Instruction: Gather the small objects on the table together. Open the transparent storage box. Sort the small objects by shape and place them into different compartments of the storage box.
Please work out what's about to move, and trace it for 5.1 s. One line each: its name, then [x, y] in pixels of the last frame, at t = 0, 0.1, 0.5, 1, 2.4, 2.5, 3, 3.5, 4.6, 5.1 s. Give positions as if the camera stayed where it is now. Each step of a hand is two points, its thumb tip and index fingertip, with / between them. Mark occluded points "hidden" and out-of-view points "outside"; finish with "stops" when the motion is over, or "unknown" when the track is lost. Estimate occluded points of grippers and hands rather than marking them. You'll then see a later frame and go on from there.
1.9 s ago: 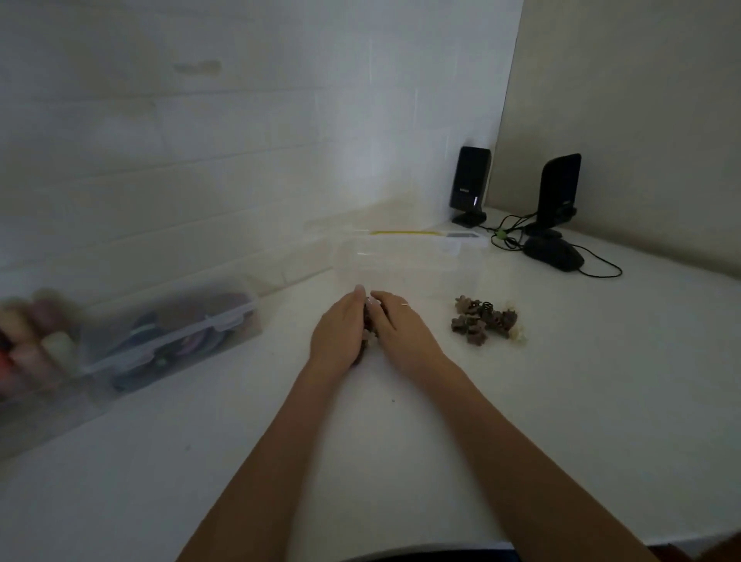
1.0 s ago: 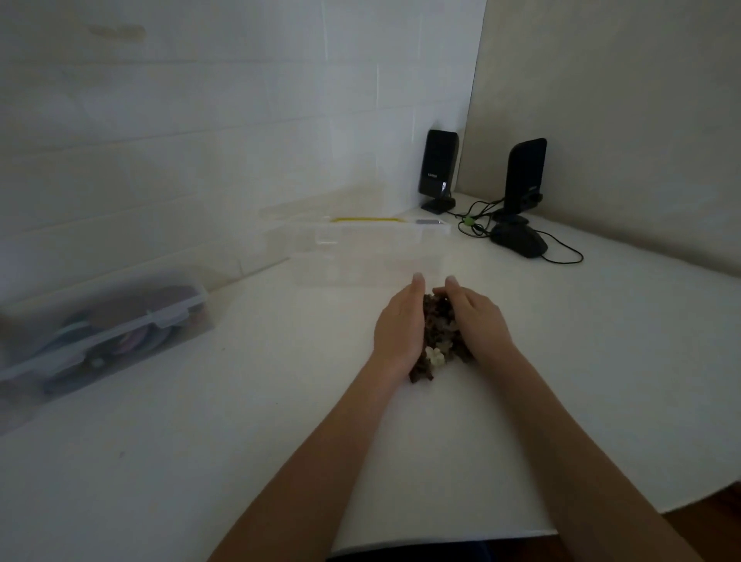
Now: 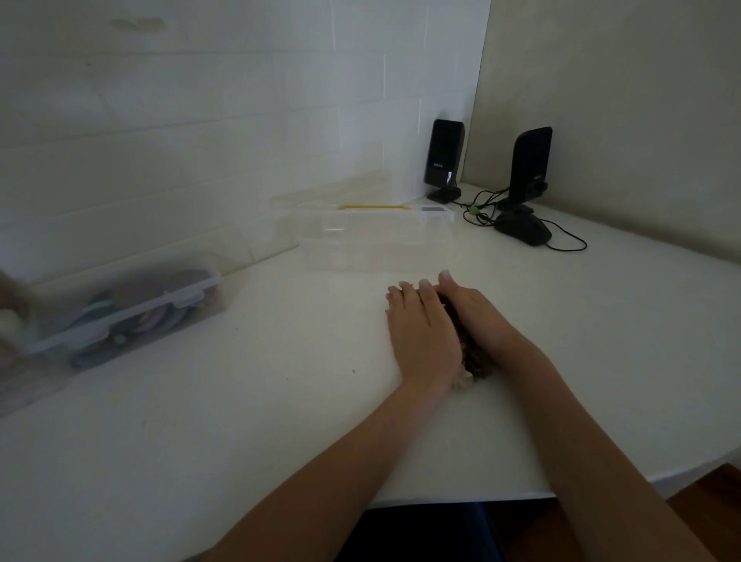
transparent storage box with yellow handle: [375, 239] [375, 239] [375, 239] [382, 242] [350, 262] [347, 259] [352, 258] [346, 250] [352, 261] [352, 248]
pile of small brown and cream hair clips: [469, 353] [469, 354] [435, 344] stops
dark brown square hair clip: hidden hidden [410, 304] [410, 304] [404, 306] [405, 308] [359, 284] [278, 288] [259, 286] [259, 286]
cream square hair clip: hidden hidden [411, 341] [411, 341] [411, 341] [411, 341] [411, 341] hidden [365, 314] [320, 297]
left hand: [424, 286]/[415, 283] [420, 285]/[420, 280] [319, 256]/[303, 243] [318, 242]/[316, 234] [304, 260]/[273, 230] [301, 258]/[270, 228] [271, 255]/[264, 223] [268, 251]/[272, 225] [269, 264]/[276, 238] [273, 261]/[282, 238]

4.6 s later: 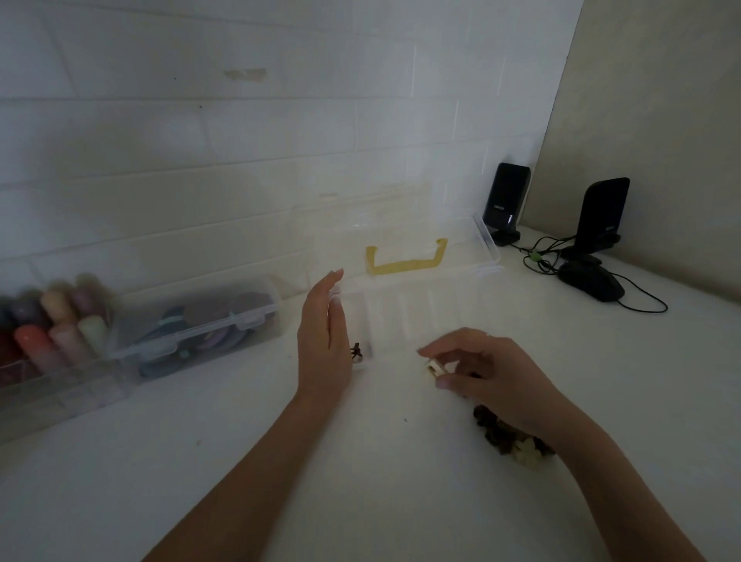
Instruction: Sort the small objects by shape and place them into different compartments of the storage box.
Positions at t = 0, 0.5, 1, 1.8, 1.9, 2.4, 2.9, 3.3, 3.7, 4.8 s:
transparent storage box with yellow handle: [413, 304] [415, 290] [412, 298] [400, 299] [401, 298] [406, 293] [395, 298] [394, 297] [399, 297] [421, 294]
cream square hair clip: [435, 369] [396, 349] [343, 323] stops
grey-brown flower hair clip: hidden hidden hidden [435, 344] [429, 337] [379, 326] [385, 341] stops
brown square hair clip: hidden hidden [460, 381] [460, 381] [460, 381] [460, 381] [460, 381] [459, 373] [416, 326] [356, 322]
left hand: [332, 298]/[341, 273] [336, 295]/[347, 274] [337, 297]/[344, 274] [329, 294]/[336, 273] [328, 293]/[336, 272] [333, 296]/[341, 274] [317, 293]/[327, 271] [318, 292]/[326, 271] [319, 291]/[331, 270] [342, 297]/[352, 276]
right hand: [435, 383]/[420, 356] [357, 344]/[355, 335] [452, 340]/[441, 340] [434, 341]/[422, 330] [427, 334]/[416, 324] [399, 330]/[376, 321] [467, 334]/[444, 339] [455, 384]/[446, 375] [401, 333]/[411, 321] [368, 352]/[361, 326]

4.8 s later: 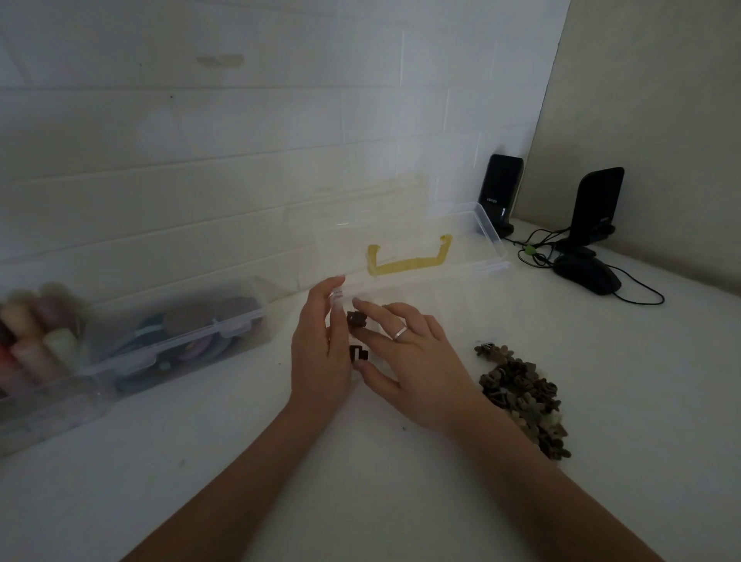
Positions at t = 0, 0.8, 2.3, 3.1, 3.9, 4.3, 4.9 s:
transparent storage box with yellow handle: [417, 294] [417, 306] [413, 295] [407, 304] [392, 301] stops
pile of small brown and cream hair clips: [524, 400] [524, 400] [524, 400] [524, 400] [471, 416] [415, 404] [417, 406]
dark brown claw hair clip: hidden [460, 403] [357, 342] hidden hidden hidden hidden
left hand: [333, 300]/[343, 278] [337, 299]/[345, 279] [331, 299]/[342, 280] [325, 299]/[336, 278] [315, 297]/[323, 275] [315, 299]/[323, 276] [310, 295]/[319, 274]
right hand: [362, 358]/[354, 330] [443, 380]/[433, 371] [361, 344]/[359, 341] [528, 301]/[526, 312] [531, 338]/[486, 346] [424, 351]/[443, 341] [423, 362]/[421, 352]

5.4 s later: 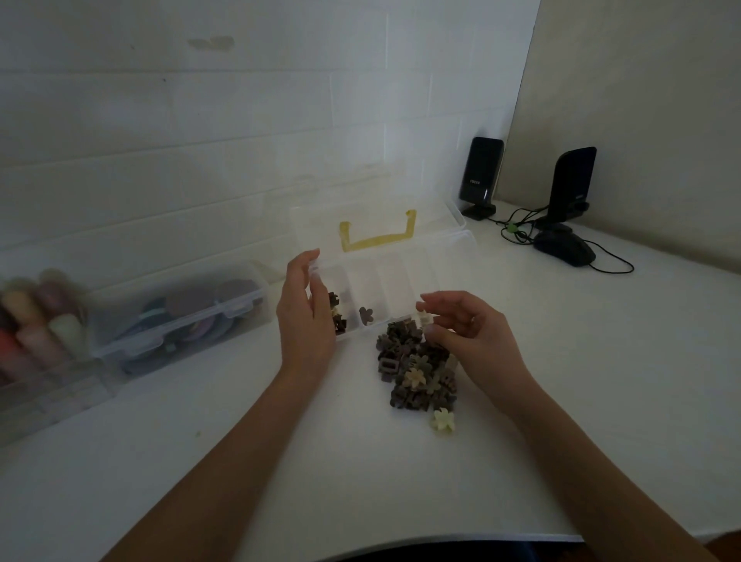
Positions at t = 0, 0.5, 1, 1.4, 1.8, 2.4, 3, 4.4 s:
transparent storage box with yellow handle: [388, 277] [390, 267] [393, 270] [389, 271] [390, 274] [393, 274] [401, 271] [398, 265]
small cream hair clip: [424, 319] [400, 286] [393, 305] stops
grey-brown flower hair clip: hidden hidden hidden [409, 325] [408, 328] [388, 307] [373, 295] [373, 295]
left hand: [311, 273]/[319, 253] [312, 268]/[319, 247] [311, 271]/[319, 250] [311, 267]/[317, 247] [311, 268]/[318, 249] [318, 270]/[324, 252] [327, 270]/[335, 251] [323, 273]/[328, 247]
right hand: [422, 332]/[422, 301] [400, 289]/[398, 280] [429, 309]/[425, 310] [411, 322]/[406, 302] [405, 336]/[416, 330] [387, 308]/[400, 299] [432, 312]/[421, 328] [398, 300]/[405, 302]

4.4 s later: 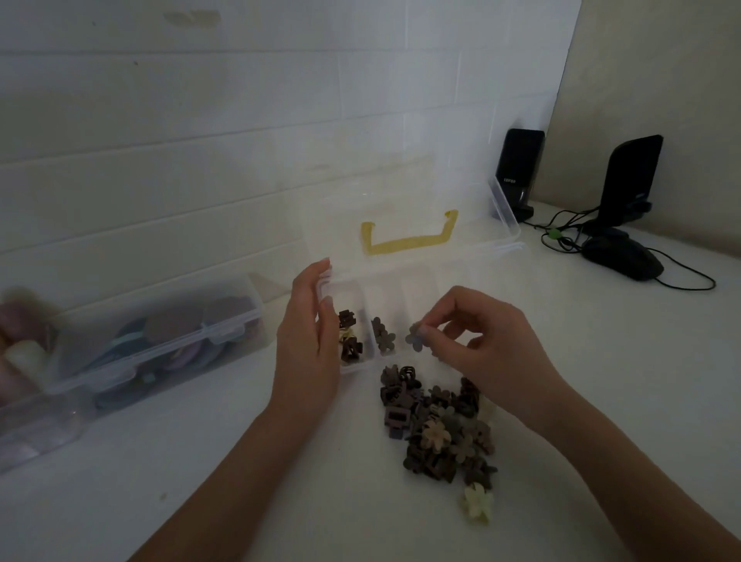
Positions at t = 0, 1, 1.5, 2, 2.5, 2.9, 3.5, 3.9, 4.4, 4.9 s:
transparent storage box with yellow handle: [417, 284] [427, 292] [412, 287] [418, 288] [419, 289] [418, 290] [394, 285] [393, 284] [420, 286] [432, 285]
grey-brown flower hair clip: [417, 336] [397, 349] stops
small dark brown hair clip: [408, 375] [408, 375] [407, 374] [429, 336] [452, 306] [459, 304] [450, 334] stops
beige flower hair clip: [460, 367] [460, 367] [460, 367] [460, 367] [460, 367] [460, 367] [460, 367] [460, 366] [418, 325] [398, 324]
left hand: [325, 293]/[331, 261] [336, 294]/[342, 265] [326, 292]/[329, 259] [326, 293]/[334, 264] [316, 294]/[326, 267] [313, 296]/[327, 269] [292, 292]/[301, 263] [291, 292]/[300, 263] [317, 298]/[329, 273] [335, 300]/[349, 273]
right hand: [416, 330]/[426, 334] [414, 368]/[403, 365] [412, 366]/[389, 349] [410, 350]/[421, 332] [453, 309]/[454, 303] [445, 312]/[457, 300] [481, 326]/[496, 350] [432, 356]/[449, 348] [407, 328]/[406, 317] [426, 324]/[404, 330]

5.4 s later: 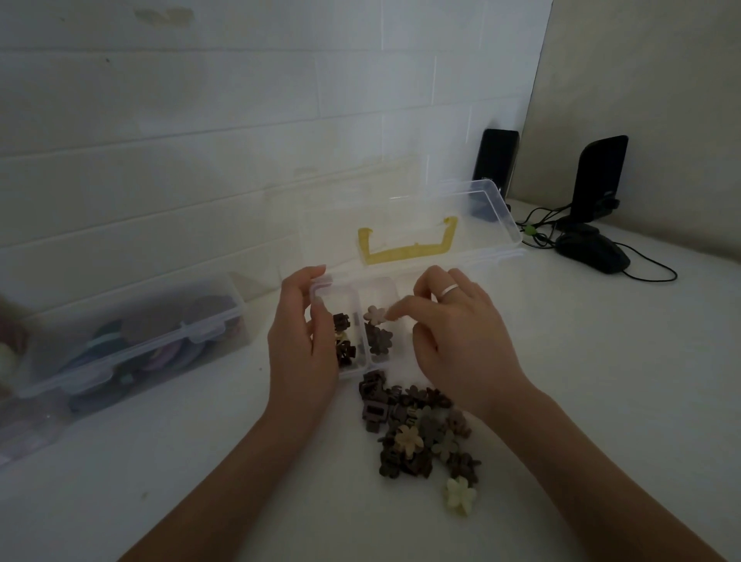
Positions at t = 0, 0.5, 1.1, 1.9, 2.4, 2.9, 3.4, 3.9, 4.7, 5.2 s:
transparent storage box with yellow handle: [411, 284] [388, 285] [387, 285] [390, 286] [396, 288] [417, 289] [415, 292] [410, 292] [399, 290] [395, 290]
brown claw hair clip: hidden [451, 372] [425, 360] [416, 329] [429, 295] [350, 342] [335, 329] [329, 333] stops
taupe square hair clip: [375, 413] [375, 413] [375, 413] [375, 413] [375, 413] [375, 413] [375, 413] [375, 413] [372, 423] [366, 366]
left hand: [315, 295]/[329, 268] [290, 290]/[299, 262] [293, 289]/[300, 262] [295, 292]/[304, 264] [295, 293]/[306, 266] [308, 295]/[323, 272] [311, 293]/[321, 271] [314, 289]/[324, 269] [302, 290]/[310, 268] [302, 285]/[308, 267]
right hand: [428, 320]/[392, 315] [460, 339]/[432, 340] [425, 366]/[413, 354] [406, 347]/[420, 317] [435, 298]/[419, 277] [353, 347]/[339, 313] [378, 360]/[347, 336] [396, 360]/[370, 366] [365, 423]/[364, 402] [362, 368]/[363, 351]

